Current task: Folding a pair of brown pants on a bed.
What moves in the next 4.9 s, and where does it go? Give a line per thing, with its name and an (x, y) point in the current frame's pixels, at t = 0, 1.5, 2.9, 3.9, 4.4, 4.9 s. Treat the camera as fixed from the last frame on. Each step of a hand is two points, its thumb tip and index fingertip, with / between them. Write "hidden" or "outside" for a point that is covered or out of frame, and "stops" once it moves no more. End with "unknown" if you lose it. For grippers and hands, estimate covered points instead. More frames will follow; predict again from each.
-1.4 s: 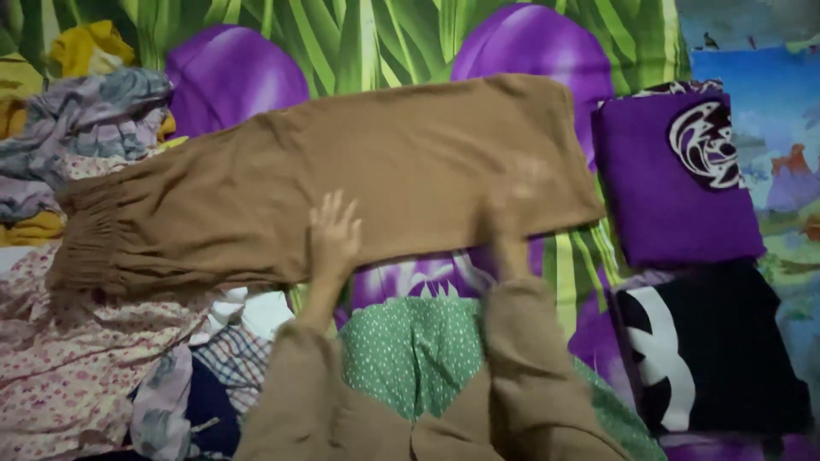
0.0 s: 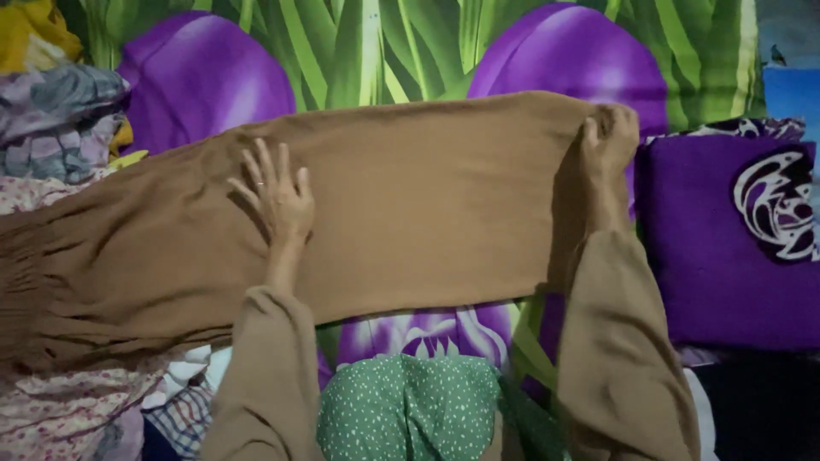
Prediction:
brown pants: (333, 218) (332, 216) (335, 216) (328, 214) (350, 223) (414, 215)
left hand: (302, 169)/(280, 143) (318, 178)/(298, 144) (316, 176)/(295, 144) (317, 177)/(296, 144) (532, 267)/(515, 242) (586, 85)/(584, 79)
right hand: (592, 118)/(599, 108) (593, 94)/(609, 89) (484, 124)/(491, 94) (558, 130)/(567, 107) (610, 244)/(621, 235) (616, 246)/(617, 244)

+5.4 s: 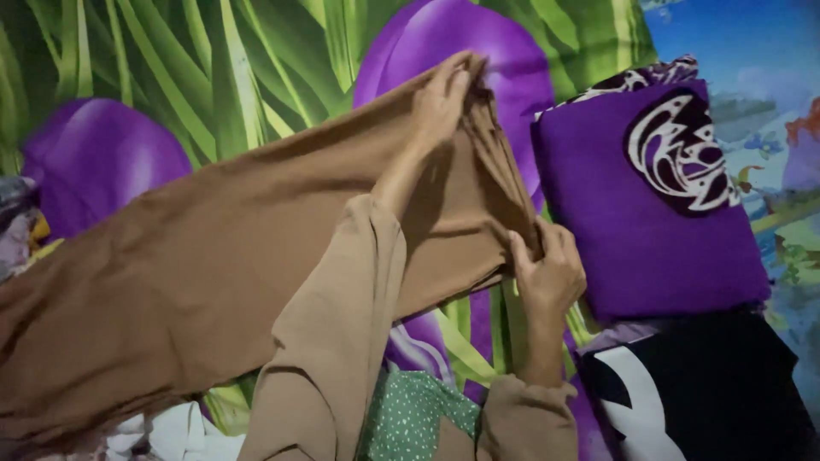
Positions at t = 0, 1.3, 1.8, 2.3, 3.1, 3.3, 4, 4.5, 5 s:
brown pants: (275, 256) (162, 341) (162, 341) (162, 341) (162, 341) (162, 341) (162, 341) (162, 341) (214, 321)
left hand: (456, 72)/(457, 53) (269, 266)/(238, 242) (185, 233)/(151, 208) (284, 289)/(260, 260) (229, 334)/(190, 314) (220, 316)/(180, 297) (196, 252)/(182, 228) (207, 270)/(178, 238) (137, 230)/(129, 215)
right hand: (522, 230)/(537, 220) (376, 217)/(389, 186) (401, 159)/(412, 119) (317, 280)/(312, 249) (355, 283)/(359, 249) (369, 247)/(379, 214) (234, 298)/(231, 263) (429, 152)/(432, 122) (536, 107)/(543, 100)

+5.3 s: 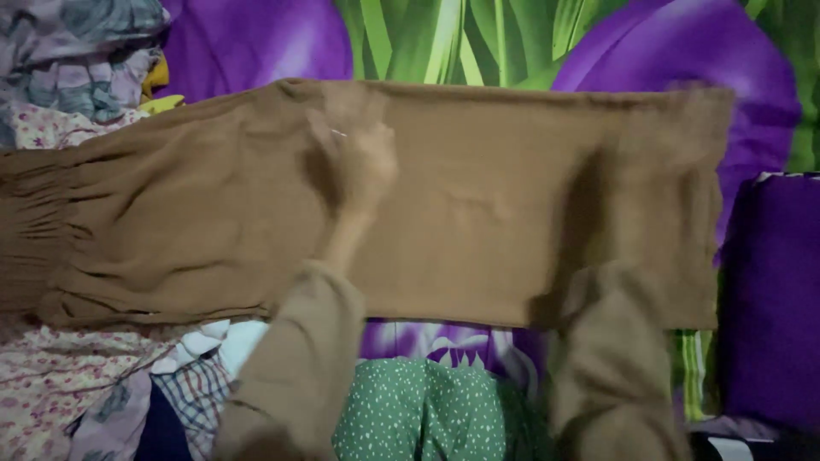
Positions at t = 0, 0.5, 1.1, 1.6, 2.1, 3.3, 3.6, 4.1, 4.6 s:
brown pants: (372, 205) (372, 205) (372, 205) (372, 205) (372, 205) (324, 231) (342, 218) (350, 204) (349, 186)
left hand: (383, 126)/(371, 91) (368, 131)/(347, 89) (388, 199)/(376, 163) (429, 220)/(424, 186) (357, 219)/(336, 188) (31, 232)/outside (33, 211)/(18, 204) (60, 223)/(4, 200) (76, 112)/outside
right hand: (605, 130)/(623, 110) (617, 147)/(651, 116) (509, 204)/(525, 171) (460, 229)/(469, 196) (526, 219)/(552, 191) (176, 290)/(142, 273) (193, 286)/(156, 269) (194, 291)/(152, 276) (227, 152)/(222, 139)

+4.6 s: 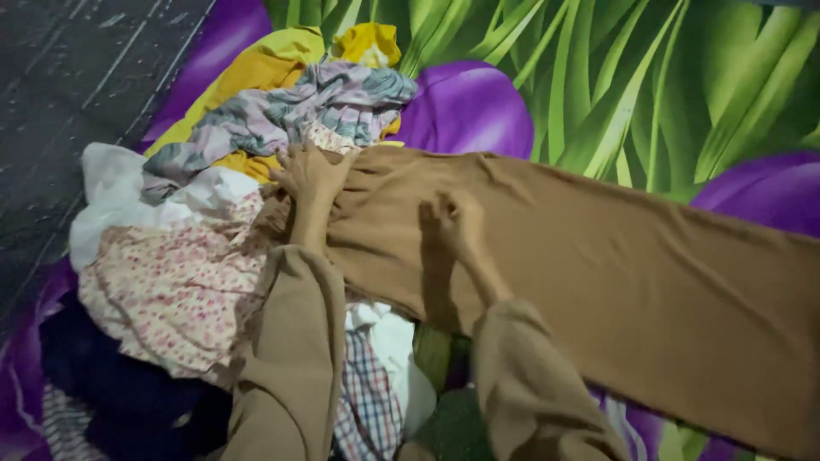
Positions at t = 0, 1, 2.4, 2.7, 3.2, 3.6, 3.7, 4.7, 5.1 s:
brown pants: (545, 262) (525, 253) stops
left hand: (355, 151)/(306, 133) (391, 182)/(383, 156) (567, 221)/(570, 187) (582, 202)/(582, 163) (544, 270)/(547, 239) (485, 252)/(476, 221) (510, 268)/(505, 236) (539, 228)/(532, 191) (418, 202)/(417, 187)
right hand: (438, 205)/(438, 195) (442, 194)/(450, 167) (634, 233)/(652, 206) (742, 241)/(775, 218) (563, 276)/(583, 250) (757, 341)/(804, 329) (681, 323)/(721, 308) (643, 263)/(667, 234) (608, 258)/(620, 244)

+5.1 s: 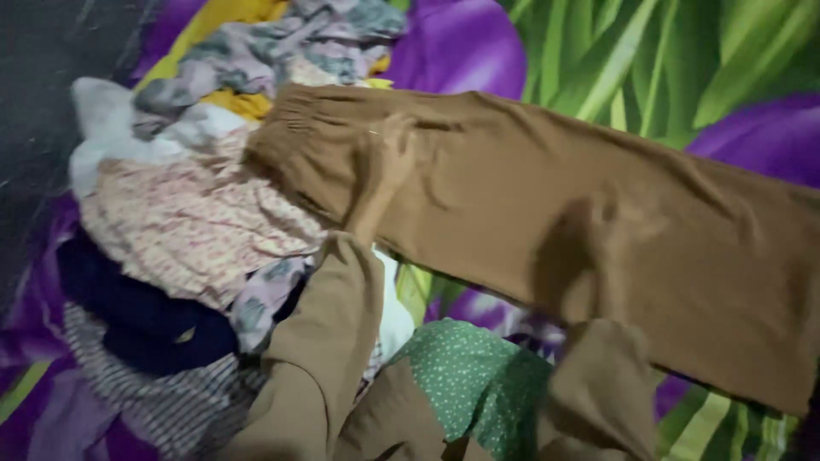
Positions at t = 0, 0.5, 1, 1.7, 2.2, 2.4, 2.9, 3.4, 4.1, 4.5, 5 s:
brown pants: (512, 211) (522, 207) (565, 219) (644, 236) (642, 221) (643, 228) (638, 231) (645, 222) (620, 244) stops
left hand: (414, 137)/(414, 123) (272, 129)/(259, 154) (335, 94)/(338, 109) (620, 64)/(603, 23) (819, 192)/outside outside (565, 295)/(576, 268) (514, 232)/(501, 223) (505, 231)/(495, 214) (557, 249)/(566, 215) (575, 218)/(583, 185)
right hand: (598, 201)/(611, 187) (295, 196)/(296, 155) (351, 159)/(368, 115) (610, 194)/(653, 178) (803, 294)/outside outside (782, 322)/outside (756, 313)/outside (700, 318)/(758, 318) (606, 281)/(629, 267) (593, 234)/(622, 210)

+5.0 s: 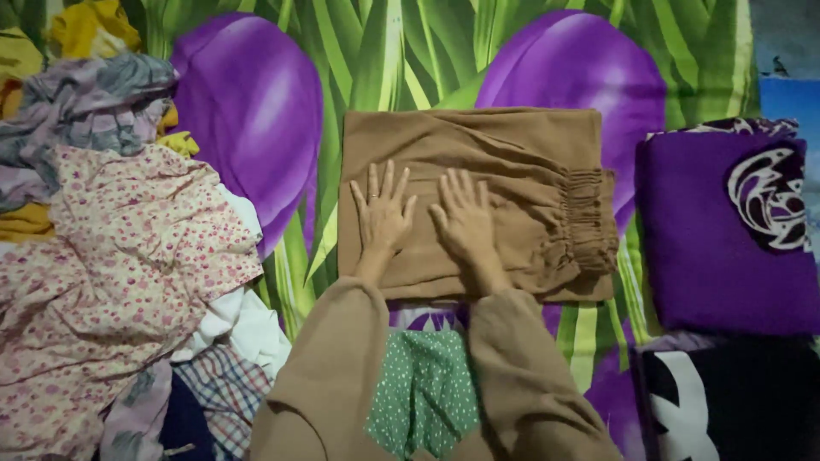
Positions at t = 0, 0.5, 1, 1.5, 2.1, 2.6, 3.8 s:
brown pants: (474, 205) (474, 205) (450, 172) (454, 149) (454, 149) (447, 168) (473, 163)
left hand: (415, 198)/(406, 167) (354, 107)/(337, 78) (324, 91)/(316, 76) (391, 117)/(378, 88) (400, 172)/(386, 137) (380, 259)/(374, 240) (368, 260)/(369, 245)
right hand: (434, 206)/(446, 175) (533, 121)/(543, 72) (532, 102)/(534, 91) (406, 118)/(414, 86) (409, 150)/(423, 116) (561, 185)/(580, 177) (571, 175)/(596, 174)

